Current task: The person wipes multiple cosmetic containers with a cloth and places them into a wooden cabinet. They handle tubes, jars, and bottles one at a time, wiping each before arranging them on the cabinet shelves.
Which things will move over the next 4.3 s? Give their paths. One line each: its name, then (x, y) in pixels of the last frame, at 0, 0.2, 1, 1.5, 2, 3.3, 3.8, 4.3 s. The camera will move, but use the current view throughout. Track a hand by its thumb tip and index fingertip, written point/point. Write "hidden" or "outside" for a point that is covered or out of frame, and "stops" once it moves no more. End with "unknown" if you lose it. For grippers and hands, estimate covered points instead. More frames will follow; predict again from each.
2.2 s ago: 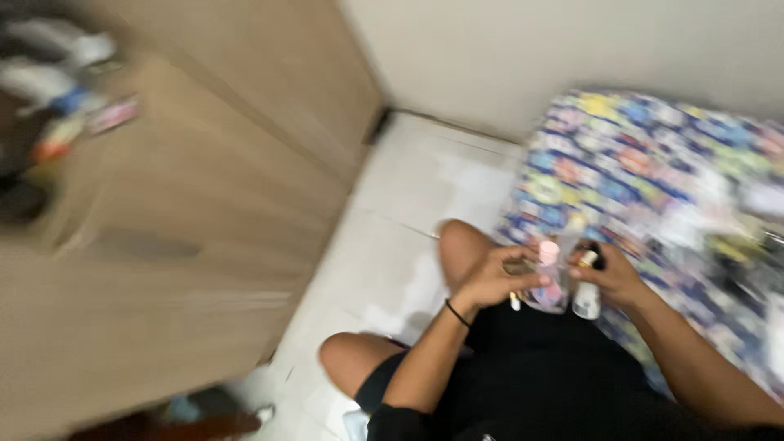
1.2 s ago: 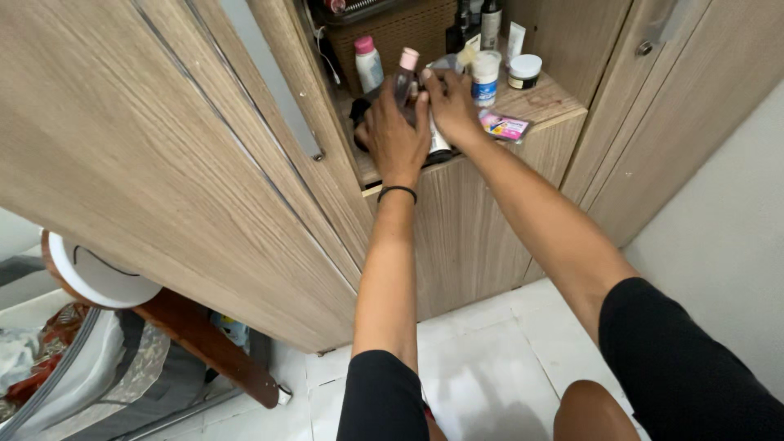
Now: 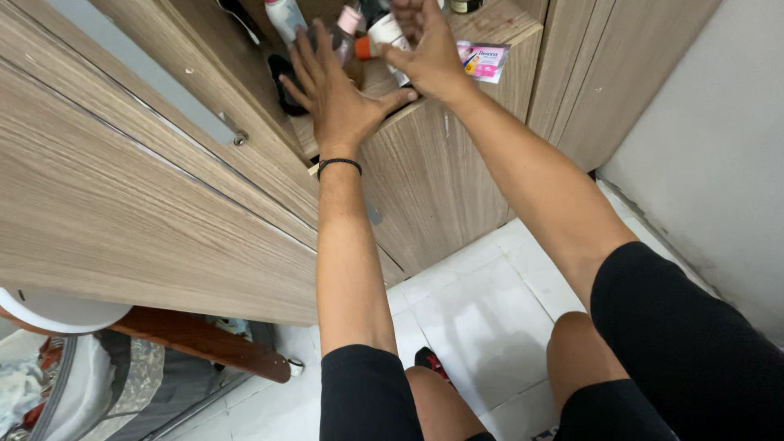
clear pink bottle with pale pink cap: (344, 37) (346, 41) (330, 52) (389, 184) stops
white bottle with black pump: (390, 39) (401, 38) (391, 68) stops
pink sachet: (483, 61) (483, 61) (483, 61) (460, 75) (448, 70) hidden hidden hidden
round jar with black lid: hidden hidden hidden hidden outside outside outside (742, 373)
left hand: (411, 100)/(318, 26) (364, 61)/(317, 27) (353, 57)/(317, 35) (447, 113)/(437, 77) (463, 111)/(428, 73) outside (759, 440)/(768, 392) (721, 398)/(707, 351)
right hand: (379, 46)/outside (390, 43)/outside (419, 94)/(434, 40) (769, 403)/(766, 400) outside outside outside outside

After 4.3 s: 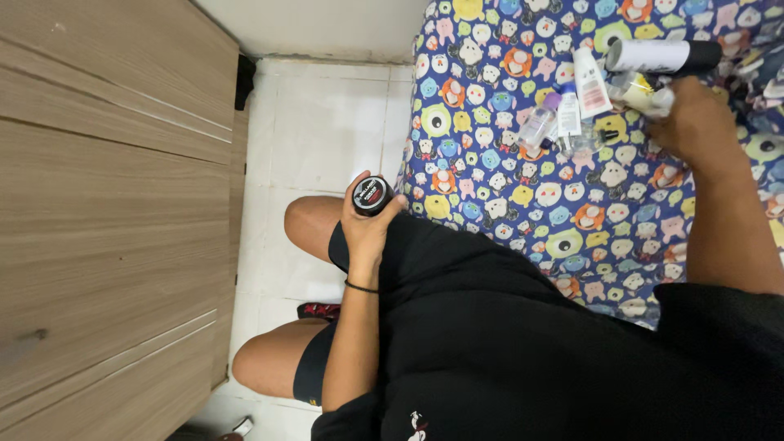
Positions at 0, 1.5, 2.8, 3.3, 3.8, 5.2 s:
round jar with black lid: (371, 195) (167, 380) (45, 368) stops
white tube with pink label: hidden (110, 439) outside outside outside hidden
yellow bottle with black pump: (639, 93) (61, 434) outside outside outside outside
small white bottle: (663, 100) hidden hidden outside outside outside
left hand: (402, 198)/(370, 173) outside outside unknown
right hand: (651, 126)/(677, 98) (63, 405)/(108, 378) outside outside outside unknown

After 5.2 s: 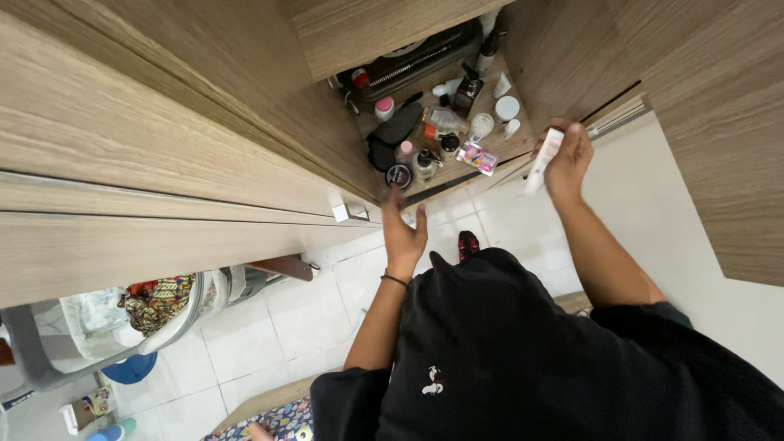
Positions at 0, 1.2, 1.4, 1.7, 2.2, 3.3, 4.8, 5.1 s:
white tube with pink label: (544, 159) (368, 243) (368, 238) (376, 218) (439, 218) (482, 181) (526, 210) (542, 210)
gray and yellow cloth: (391, 135) (386, 154) (381, 135) (391, 98) (563, 181) (519, 206) (549, 201) (508, 191)
left hand: (425, 206)/(399, 184) (376, 257)/(374, 247) (376, 251)/(373, 241) (384, 238)/(384, 228) (441, 235)/(444, 218) (478, 207)/(482, 188) (506, 228)/(510, 216) (518, 236)/(521, 230)
right hand: (568, 125)/(548, 125) (373, 165)/(378, 158) (371, 151)/(364, 139) (413, 108)/(399, 84) (571, 174)/(587, 170) (562, 199)/(550, 207) (545, 222)/(544, 195) (541, 218)/(539, 204)

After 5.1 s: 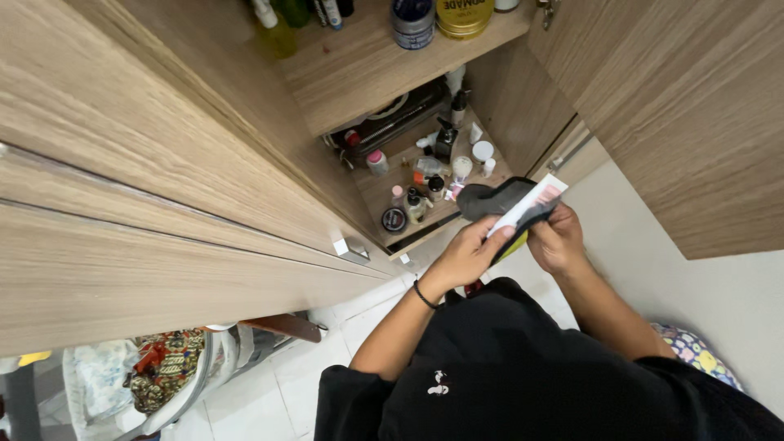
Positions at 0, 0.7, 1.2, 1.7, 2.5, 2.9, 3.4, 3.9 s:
white tube with pink label: (529, 206) (529, 214) (510, 210) (528, 198) (529, 196) (521, 186) (484, 202) (506, 201)
gray and yellow cloth: (505, 211) (526, 208) (565, 203) (502, 228) (533, 217) (511, 229) (505, 235) (540, 218)
left hand: (511, 232)/(515, 228) (517, 237)/(520, 223) (485, 229)/(500, 232) (502, 233)/(496, 203) (517, 241)/(504, 212) (494, 239)/(486, 207) (478, 211)/(479, 201) (506, 208)/(506, 199)
right hand: (531, 217)/(528, 204) (551, 200)/(548, 187) (612, 175)/(582, 163) (513, 219)/(510, 208) (557, 178)/(542, 179) (525, 215)/(512, 204) (507, 223)/(508, 206) (546, 222)/(554, 206)

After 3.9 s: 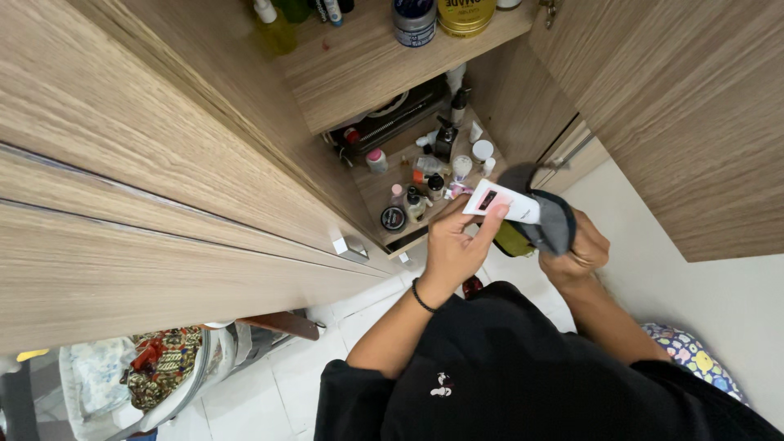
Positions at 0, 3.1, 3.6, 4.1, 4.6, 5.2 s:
gray and yellow cloth: (537, 220) (573, 225) (578, 222) (568, 211) (570, 196) (583, 214)
right hand: (542, 225)/(550, 208) (599, 204)/(598, 199) (601, 204)/(600, 197) (593, 201)/(592, 189) (596, 201)/(598, 186) (609, 210)/(607, 199)

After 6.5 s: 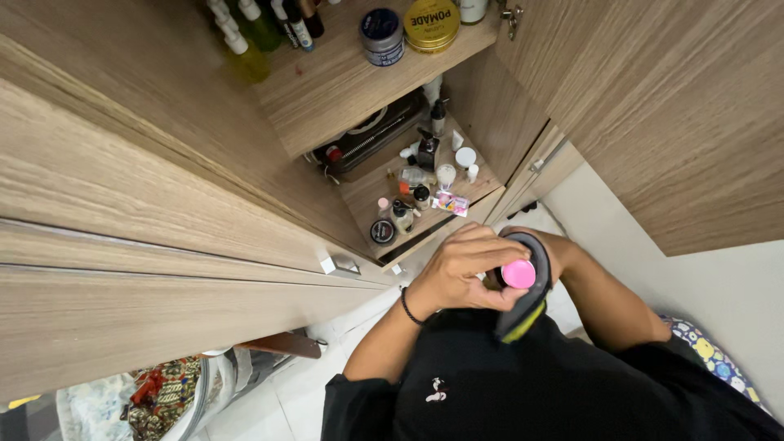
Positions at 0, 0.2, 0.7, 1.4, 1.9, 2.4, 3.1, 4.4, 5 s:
gray and yellow cloth: (529, 294) (517, 267) (497, 249) (530, 215) (518, 236) (547, 214) (563, 216) (554, 194) (545, 199)
white baby powder bottle with pink cap: (514, 274) (499, 252) (485, 243) (522, 203) (493, 212) (492, 222) (518, 235) (493, 208) (469, 217)
left hand: (517, 286)/(517, 253) (512, 267)/(510, 236) (501, 264)/(497, 230) (493, 231)/(490, 219) (488, 228)/(486, 207) (494, 243)/(483, 193) (506, 257)/(496, 210) (484, 232)/(474, 192) (484, 232)/(456, 198)
right hand: (524, 297)/(496, 257) (514, 283)/(489, 240) (476, 266)/(471, 228) (548, 202)/(523, 190) (526, 216)/(536, 188) (547, 231)/(527, 187) (573, 206)/(552, 195) (558, 193)/(553, 168) (548, 201)/(546, 189)

